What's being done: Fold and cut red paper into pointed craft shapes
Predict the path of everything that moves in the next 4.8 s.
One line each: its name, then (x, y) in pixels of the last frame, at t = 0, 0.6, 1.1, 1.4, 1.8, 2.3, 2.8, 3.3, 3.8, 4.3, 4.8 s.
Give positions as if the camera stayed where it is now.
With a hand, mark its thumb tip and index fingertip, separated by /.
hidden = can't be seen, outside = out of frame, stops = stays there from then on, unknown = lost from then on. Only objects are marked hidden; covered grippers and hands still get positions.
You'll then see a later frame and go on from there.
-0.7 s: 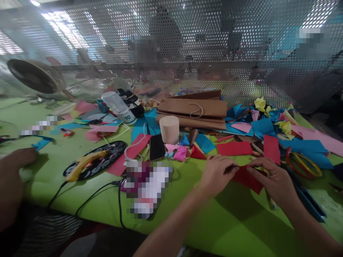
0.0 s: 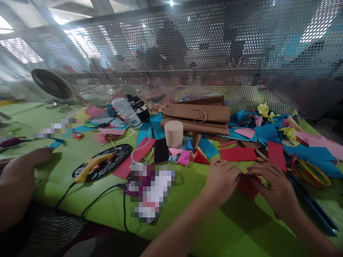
red folded paper sheet: (247, 185) (247, 183) (252, 188) (251, 187) (249, 170) (250, 171) (247, 175) (248, 175) (248, 176) stops
left hand: (238, 175)/(240, 177) (237, 173)/(238, 176) (245, 175)/(244, 178) (243, 175)/(245, 177) (235, 164)/(236, 169) (235, 168)/(237, 167) (238, 167)/(240, 167) (239, 169)/(242, 168) (241, 169)/(244, 170) (242, 172)/(247, 169) (244, 173)/(249, 171)
right hand: (252, 176)/(248, 175) (255, 174)/(254, 172) (252, 174)/(251, 175) (251, 174)/(250, 173) (259, 171)/(260, 160) (258, 171)/(257, 161) (250, 174)/(249, 166) (250, 174)/(249, 166) (251, 175)/(249, 169) (252, 172)/(248, 166) (251, 172)/(249, 171)

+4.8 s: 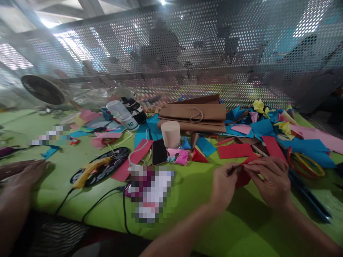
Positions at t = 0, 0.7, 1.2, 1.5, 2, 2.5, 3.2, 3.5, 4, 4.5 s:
left hand: (241, 168)/(246, 167) (241, 170)/(247, 167) (241, 173)/(246, 169) (237, 171)/(243, 169) (237, 171)/(242, 170) (237, 171)/(244, 167) (241, 168)/(243, 164) (233, 165)/(238, 162) (234, 165)/(236, 161) (235, 167)/(235, 158)
right hand: (247, 167)/(245, 166) (249, 167)/(248, 165) (248, 167)/(247, 166) (249, 167)/(247, 167) (248, 168)/(247, 167) (248, 168)/(246, 168) (247, 168)/(245, 165) (251, 166)/(253, 158) (245, 169)/(245, 157) (243, 170)/(241, 162)

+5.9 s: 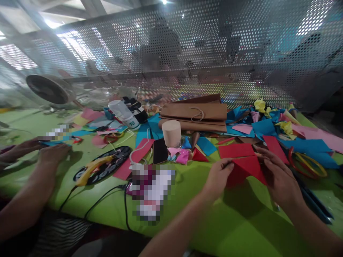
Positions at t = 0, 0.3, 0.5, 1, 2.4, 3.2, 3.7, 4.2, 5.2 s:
red folded paper sheet: (245, 170) (246, 174) (246, 178) (248, 179) (250, 181) (246, 178) (239, 172) (241, 172) (242, 179)
left hand: (236, 165)/(238, 164) (240, 166)/(240, 167) (243, 167)/(242, 163) (242, 168)/(242, 164) (239, 172)/(246, 168) (237, 170)/(242, 165) (230, 168)/(238, 162) (239, 171)/(242, 160) (238, 169)/(244, 165)
right hand: (263, 160)/(258, 151) (254, 167)/(251, 155) (255, 168)/(252, 164) (254, 172)/(250, 166) (253, 169)/(254, 167) (250, 171)/(247, 167) (244, 174)/(241, 164) (247, 170)/(241, 166) (247, 171)/(242, 168)

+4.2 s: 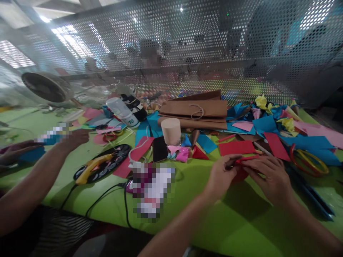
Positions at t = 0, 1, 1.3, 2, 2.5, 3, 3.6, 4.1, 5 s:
red folded paper sheet: (241, 170) (242, 177) (240, 173) (241, 175) (243, 174) (247, 181) (246, 182) (247, 181) (240, 173)
left hand: (240, 169)/(242, 158) (239, 167)/(245, 163) (233, 161)/(236, 158) (238, 163)/(238, 160) (236, 162)/(236, 161) (242, 167)/(245, 167) (244, 168)/(244, 169) (243, 166)/(243, 168) (235, 160)/(233, 164)
right hand: (248, 168)/(242, 164) (247, 168)/(243, 166) (260, 158)/(256, 155) (249, 166)/(250, 170) (250, 165)/(249, 168) (246, 168)/(245, 170) (246, 171)/(250, 174) stops

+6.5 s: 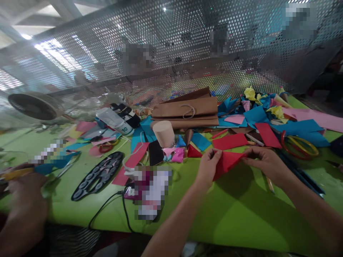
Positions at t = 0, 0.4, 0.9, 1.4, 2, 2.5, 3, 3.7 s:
red folded paper sheet: (227, 163) (229, 164) (234, 164) (238, 171) (235, 176) (235, 177) (235, 174) (233, 172)
left hand: (223, 150)/(221, 155) (226, 151)/(223, 156) (228, 152)/(226, 153) (237, 161)/(236, 160) (233, 158)/(231, 168) (237, 161)/(235, 169) (233, 157)/(229, 163) (230, 155)/(226, 157)
right hand: (239, 158)/(241, 159) (239, 158)/(237, 155) (245, 153)/(246, 151) (247, 156)/(247, 155) (247, 157)/(247, 157) (238, 158)/(241, 160) (237, 159)/(240, 159) (236, 162)/(237, 159)

